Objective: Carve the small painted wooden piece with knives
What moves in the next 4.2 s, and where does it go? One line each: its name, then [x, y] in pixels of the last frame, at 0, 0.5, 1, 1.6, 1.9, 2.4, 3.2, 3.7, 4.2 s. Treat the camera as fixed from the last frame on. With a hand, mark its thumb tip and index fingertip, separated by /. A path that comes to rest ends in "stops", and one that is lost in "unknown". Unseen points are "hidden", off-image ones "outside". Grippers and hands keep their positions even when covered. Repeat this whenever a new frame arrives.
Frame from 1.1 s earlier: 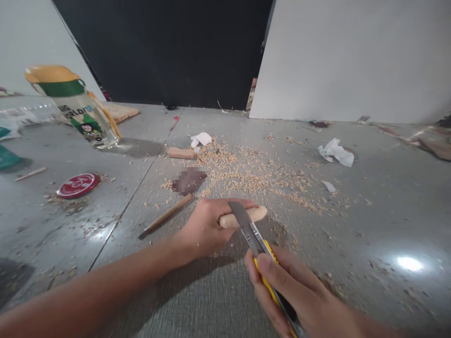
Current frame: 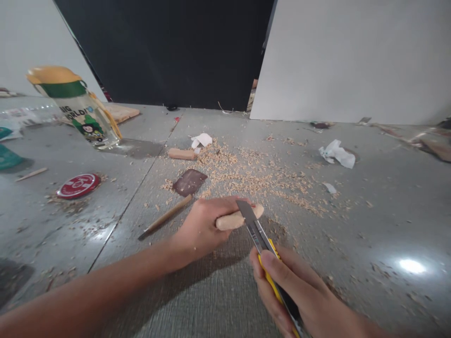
small painted wooden piece: [240, 217] [240, 215] [233, 205] [238, 216] [237, 213] [237, 215] [235, 209] [236, 212] [231, 199]
yellow utility knife: [271, 265] [272, 263] [269, 273] [270, 262] [271, 263] [272, 262] [269, 259] [264, 260] [248, 278]
left hand: [232, 219]/[257, 213] [233, 220]/[255, 207] [234, 211]/[246, 196] [227, 219]/[255, 208] [232, 213]/[248, 200] [232, 216]/[255, 207] [230, 214]/[250, 200] [229, 216]/[254, 205] [238, 208]/[244, 193]
right hand: [260, 248]/[252, 281] [257, 244]/[254, 281] [258, 263]/[254, 302] [257, 243]/[253, 278] [255, 252]/[252, 292] [259, 242]/[258, 280] [256, 242]/[254, 278] [252, 242]/[250, 277] [237, 279]/[251, 312]

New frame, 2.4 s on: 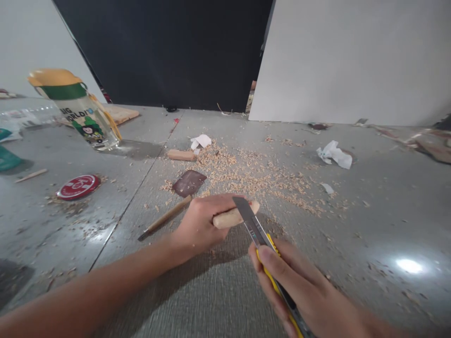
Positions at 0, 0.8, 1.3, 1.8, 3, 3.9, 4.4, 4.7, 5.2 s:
small painted wooden piece: [236, 215] [234, 210] [235, 212] [230, 199] [231, 205] [232, 206] [234, 211] [235, 213] [229, 200]
yellow utility knife: [270, 260] [267, 258] [263, 259] [247, 276] [266, 260] [248, 274] [264, 254] [264, 255] [246, 294]
left hand: [231, 216]/[253, 207] [229, 214]/[248, 200] [228, 216]/[252, 205] [237, 208]/[243, 194] [234, 211]/[244, 198] [235, 211]/[244, 196] [230, 212]/[251, 203] [232, 213]/[249, 205] [231, 204]/[239, 192]
right hand: [258, 241]/[256, 278] [254, 241]/[252, 277] [250, 241]/[249, 276] [236, 277]/[250, 309] [253, 248]/[254, 284] [236, 274]/[247, 303] [250, 240]/[256, 276] [250, 243]/[254, 278] [238, 300]/[256, 327]

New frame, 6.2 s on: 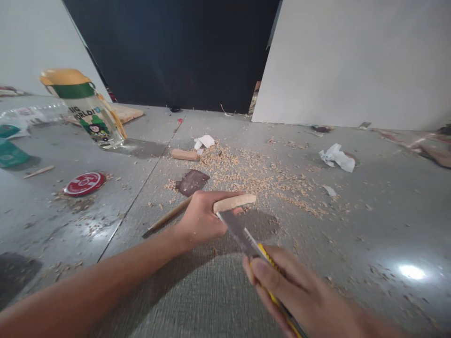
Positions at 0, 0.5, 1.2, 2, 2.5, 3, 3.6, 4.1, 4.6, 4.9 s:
small painted wooden piece: [235, 203] [243, 216] [239, 208] [247, 213] [235, 199] [245, 213] [246, 214] [244, 211] stops
yellow utility knife: [261, 264] [268, 254] [269, 252] [267, 254] [251, 277] [266, 252] [266, 252] [265, 260] [267, 252] [263, 254]
left hand: [238, 211]/[245, 197] [241, 223]/[246, 229] [242, 215]/[242, 224] [258, 225]/[262, 227] [252, 209]/[254, 197] [252, 224]/[255, 227] [246, 226]/[244, 233] [253, 220]/[256, 214] [243, 219]/[246, 223] [245, 222]/[253, 216]
right hand: [246, 259]/[256, 294] [255, 237]/[259, 273] [258, 236]/[253, 265] [256, 240]/[262, 285] [238, 274]/[249, 303] [253, 238]/[253, 272] [252, 236]/[250, 267] [248, 248]/[249, 285] [255, 238]/[250, 266] [251, 239]/[251, 271]

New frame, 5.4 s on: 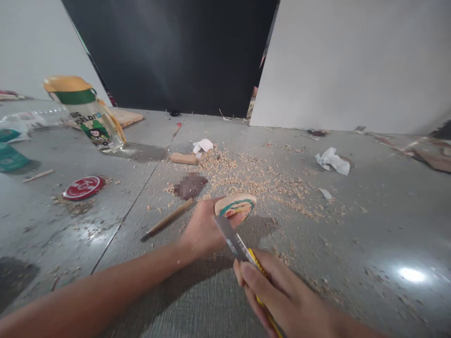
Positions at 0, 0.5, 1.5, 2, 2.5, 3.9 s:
small painted wooden piece: [235, 207] [241, 214] [241, 215] [236, 207] [243, 210] [244, 212]
yellow utility knife: [249, 268] [258, 255] [258, 255] [257, 256] [267, 242] [266, 247]
left hand: [246, 216]/[248, 210] [236, 223]/[250, 211] [241, 226]/[249, 220] [248, 219]/[249, 217] [248, 225]/[249, 226] [243, 226]/[238, 231]
right hand: [238, 262]/[245, 293] [246, 242]/[246, 271] [243, 242]/[247, 273] [244, 243]/[246, 271] [257, 224]/[252, 247] [255, 227]/[250, 250]

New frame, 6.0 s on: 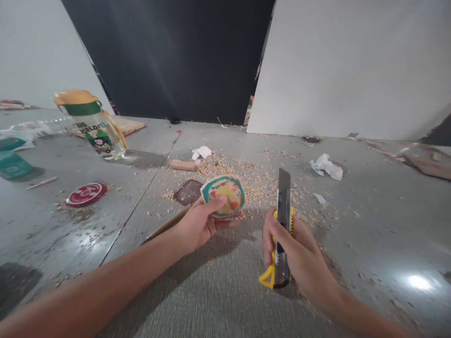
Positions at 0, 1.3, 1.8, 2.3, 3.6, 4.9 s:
small painted wooden piece: [223, 195] [232, 215] [232, 214] [229, 209] [229, 210] [222, 211]
yellow utility knife: [283, 230] [256, 243] [251, 240] [251, 237] [249, 238] [245, 206]
left hand: [228, 196]/[232, 196] [234, 221]/[242, 209] [231, 225]/[244, 219] [230, 219]/[234, 224] [225, 221]/[232, 223] [225, 218]/[219, 229]
right hand: [264, 215]/[265, 228] [244, 248]/[251, 255] [241, 243]/[246, 249] [241, 238]/[250, 245] [238, 239]/[243, 246] [232, 213]/[239, 217]

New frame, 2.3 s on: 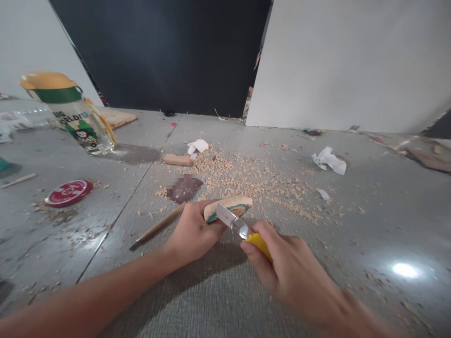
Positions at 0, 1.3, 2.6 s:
yellow utility knife: [254, 240] [251, 241] [247, 206]
left hand: [229, 220]/[234, 225] [223, 222]/[232, 224] [224, 218]/[217, 231]
right hand: [243, 242]/[252, 250] [238, 243]/[245, 250] [232, 213]/[240, 218]

